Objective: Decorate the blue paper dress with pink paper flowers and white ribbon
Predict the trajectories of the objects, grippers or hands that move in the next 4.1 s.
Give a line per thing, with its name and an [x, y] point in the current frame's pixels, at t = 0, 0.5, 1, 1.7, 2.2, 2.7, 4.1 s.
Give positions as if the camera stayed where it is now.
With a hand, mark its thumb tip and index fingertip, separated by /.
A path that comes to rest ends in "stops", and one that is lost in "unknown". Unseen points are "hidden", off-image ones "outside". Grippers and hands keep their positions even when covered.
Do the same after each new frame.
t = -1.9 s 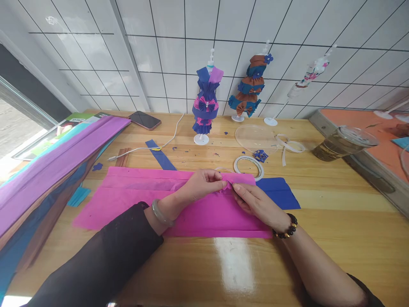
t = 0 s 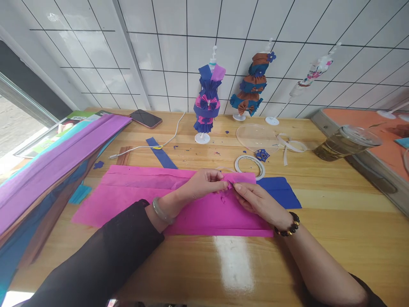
right hand: [236, 185]/[242, 200] [235, 186]/[242, 201] [235, 185]/[242, 200] [235, 183]/[233, 200] [237, 182]/[224, 194] [238, 181]/[226, 195] [234, 180]/[236, 196]

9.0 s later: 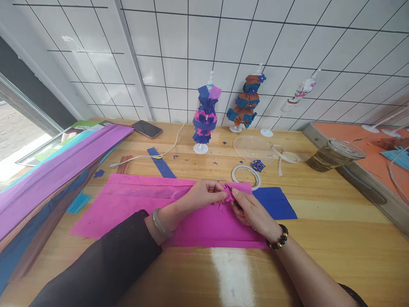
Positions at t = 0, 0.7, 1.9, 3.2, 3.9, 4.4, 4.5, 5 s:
right hand: [232, 188]/[237, 207] [232, 190]/[239, 209] [232, 192]/[237, 208] [232, 196]/[229, 201] [230, 194]/[232, 209] stops

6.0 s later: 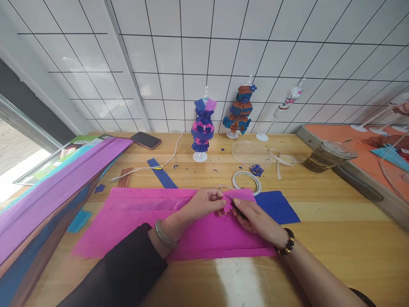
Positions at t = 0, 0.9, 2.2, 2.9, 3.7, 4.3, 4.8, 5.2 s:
small pink paper flower: [227, 204] [228, 205] [228, 199] [224, 193] [225, 194] [226, 197] stops
black and yellow thread snips: [236, 209] [237, 209] [246, 198] [238, 210] stops
left hand: [232, 203]/[226, 209] [232, 204]/[227, 209] [234, 201]/[226, 202] [226, 193]/[220, 196] [227, 195]/[223, 199] [230, 199]/[223, 201] [231, 200]/[224, 202] [231, 202]/[226, 204]
right hand: [234, 198]/[238, 216] [235, 198]/[239, 216] [232, 196]/[237, 203] [235, 196]/[229, 211] [234, 197]/[228, 212] [233, 199]/[231, 215] stops

